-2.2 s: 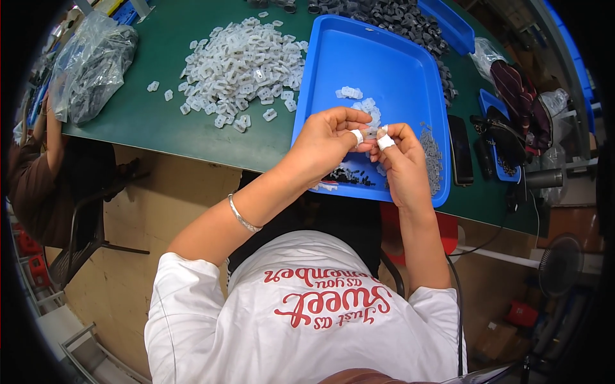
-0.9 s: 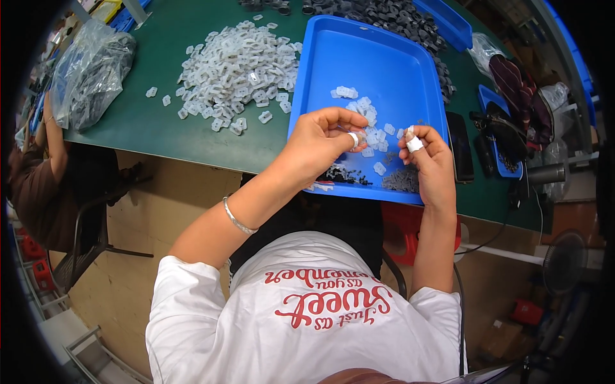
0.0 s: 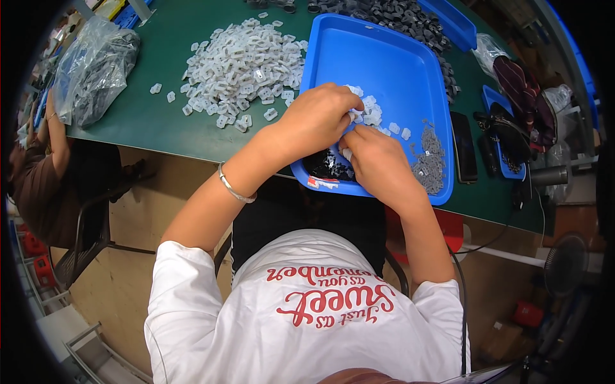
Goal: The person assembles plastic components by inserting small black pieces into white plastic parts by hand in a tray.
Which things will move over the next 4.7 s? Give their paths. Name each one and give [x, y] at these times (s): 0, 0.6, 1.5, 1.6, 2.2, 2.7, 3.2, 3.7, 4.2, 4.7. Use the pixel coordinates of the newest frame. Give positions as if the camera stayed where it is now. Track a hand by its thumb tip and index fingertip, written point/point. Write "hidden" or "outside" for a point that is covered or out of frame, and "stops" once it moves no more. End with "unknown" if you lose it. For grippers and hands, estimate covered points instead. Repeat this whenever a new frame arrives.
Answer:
small white plastic part: hidden hidden [373, 133] [373, 133] [371, 149] [377, 146] [372, 144] [379, 145] stops
left hand: [346, 116]/[358, 107] [348, 107]/[359, 99] [373, 121]/[374, 122] [373, 120]/[374, 123] [372, 135]/[374, 140] [378, 144]/[375, 144] [369, 140]/[371, 142] [377, 142]/[375, 141] [376, 145]/[379, 136] [375, 149]/[380, 137]
right hand: [357, 151]/[349, 147] [393, 139]/[393, 132] [389, 134]/[393, 124] [389, 133]/[393, 123] [391, 139]/[397, 109] [384, 140]/[388, 119] [395, 141]/[391, 129] [387, 144]/[384, 134] [410, 155]/[406, 147] [409, 158]/[404, 148]

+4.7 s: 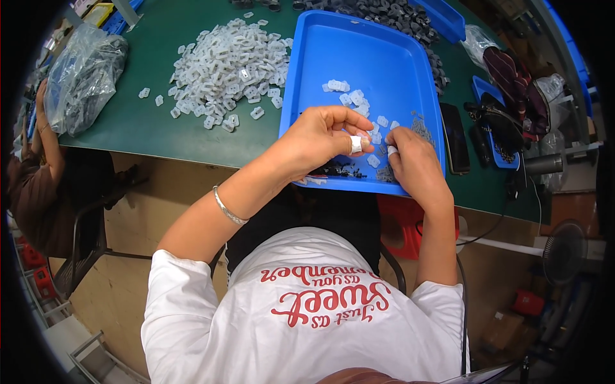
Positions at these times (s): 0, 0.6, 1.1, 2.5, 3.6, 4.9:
right hand: [399, 151]/[394, 141] [376, 141]/[373, 133] [374, 147]/[370, 140] stops

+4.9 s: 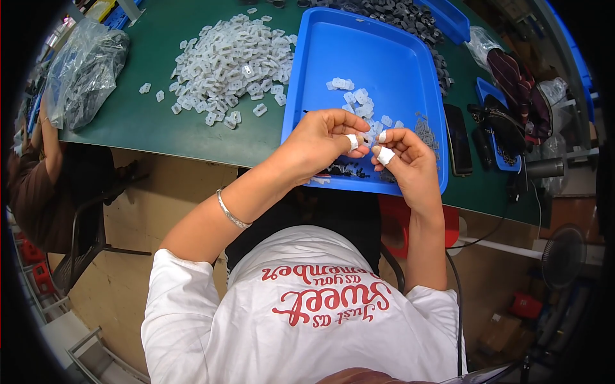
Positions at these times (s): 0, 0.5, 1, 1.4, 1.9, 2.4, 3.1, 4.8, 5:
small white plastic part: [369, 139] [367, 142] [369, 148] [366, 145] [366, 142] [356, 123] hidden hidden hidden
left hand: [361, 139]/[365, 130] [361, 142]/[360, 132] [356, 148]/[365, 135] [356, 146]/[366, 130] [354, 141]/[362, 123] [353, 128]/[353, 115] [316, 98]/[329, 86] [362, 136]/[369, 132] [363, 139]/[370, 135]
right hand: [378, 149]/[376, 140] [374, 151]/[376, 143] [379, 151]/[384, 139] [375, 148]/[377, 140] [377, 143]/[375, 137] [405, 132]/[400, 123] [369, 167]/[363, 158] [383, 147]/[381, 142] [384, 144]/[383, 136]

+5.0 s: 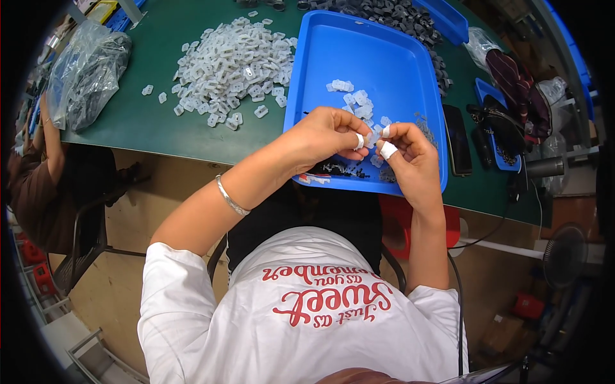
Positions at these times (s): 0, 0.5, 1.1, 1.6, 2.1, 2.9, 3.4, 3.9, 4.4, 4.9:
left hand: [362, 140]/[369, 136] [365, 137]/[367, 131] [369, 135]/[370, 118] [373, 133]/[374, 119] [366, 133]/[367, 125] [355, 134]/[362, 127] [355, 142]/[365, 130] [355, 149]/[365, 136] [354, 140]/[363, 129] [357, 140]/[365, 131]
right hand: [383, 145]/[382, 136] [381, 138]/[382, 128] [381, 134]/[382, 128] [381, 134]/[381, 119] [394, 149]/[393, 144] [385, 142]/[381, 135] [375, 145]/[375, 134] [371, 145]/[378, 135] [373, 139]/[375, 133] [374, 140]/[374, 133]

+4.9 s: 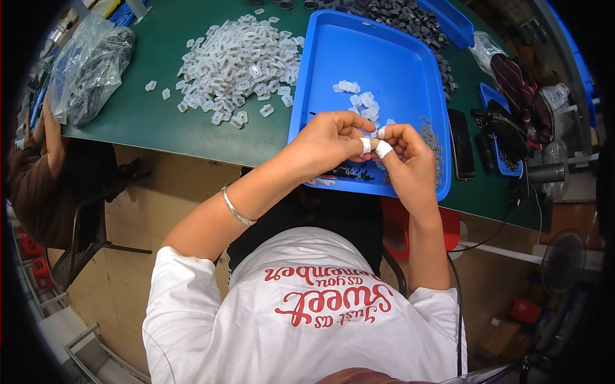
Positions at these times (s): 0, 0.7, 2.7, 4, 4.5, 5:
small white plastic part: hidden hidden [373, 140] [370, 120] [368, 129] [367, 126]
left hand: [364, 143]/[372, 133] [224, 7]/outside [367, 141]/[372, 138] [370, 123]/[373, 109] [367, 128]/[369, 121] [364, 128]/[368, 122]
right hand: [381, 143]/[381, 136] [390, 161]/[388, 154] [383, 144]/[390, 129] [408, 150]/[404, 136] [399, 161]/[389, 154] [404, 156]/[395, 147]

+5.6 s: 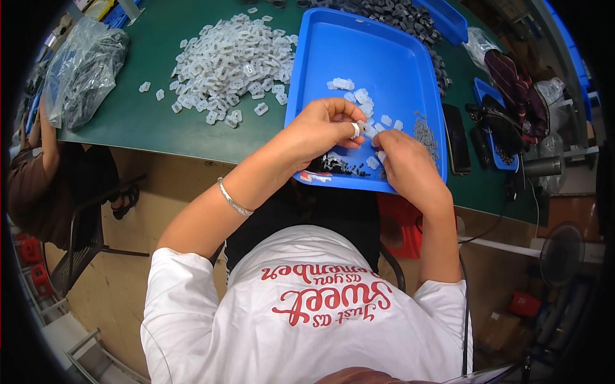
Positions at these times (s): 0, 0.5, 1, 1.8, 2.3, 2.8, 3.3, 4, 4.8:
small white plastic part: [362, 127] [363, 127] [361, 128] [363, 131] [372, 134] [380, 134] [376, 129] [364, 120] [376, 131]
left hand: [359, 129]/[364, 123] [359, 129]/[365, 123] [357, 130]/[363, 123] [359, 131]/[365, 126] [369, 134]/[373, 127] [375, 133]/[376, 127] [368, 127]/[370, 123] [359, 119]/[361, 112] [369, 129]/[371, 117]
right hand: [391, 152]/[383, 146] [416, 141]/[409, 134] [427, 139]/[423, 126] [417, 139]/[416, 130] [420, 140]/[416, 133] [398, 130]/[399, 130] [387, 133]/[383, 123] [377, 153]/[378, 147] [386, 129]/[387, 121]

